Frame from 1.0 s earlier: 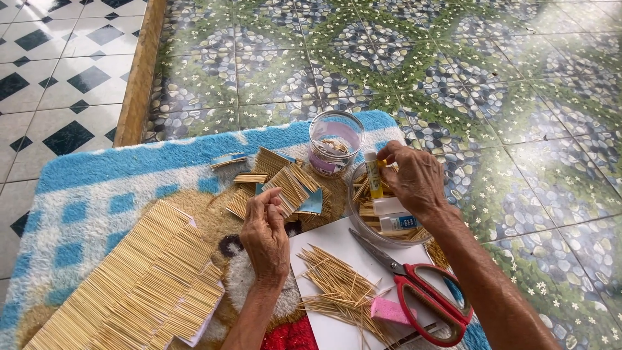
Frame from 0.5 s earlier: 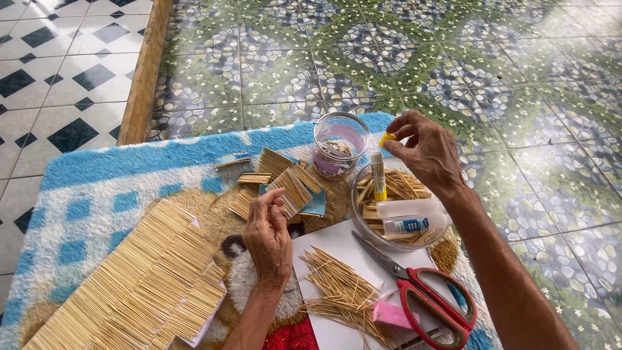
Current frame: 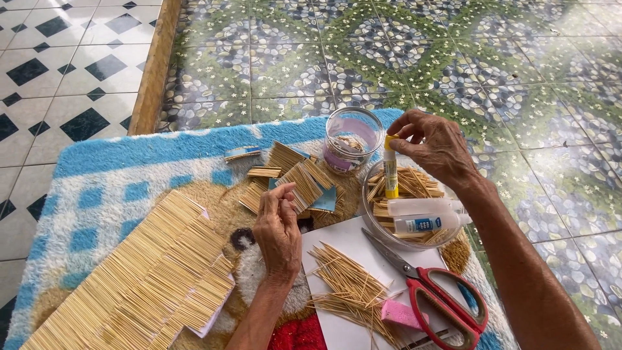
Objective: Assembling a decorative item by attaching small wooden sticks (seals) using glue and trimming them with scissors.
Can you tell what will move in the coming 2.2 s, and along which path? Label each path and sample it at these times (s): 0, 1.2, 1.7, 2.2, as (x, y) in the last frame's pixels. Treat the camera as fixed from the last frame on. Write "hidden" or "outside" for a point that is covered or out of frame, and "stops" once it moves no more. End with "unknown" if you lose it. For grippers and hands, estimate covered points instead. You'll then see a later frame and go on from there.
white and yellow glue stick: (391, 173) hidden hidden (353, 204)
yellow glue stick cap: (390, 142) hidden hidden (379, 185)

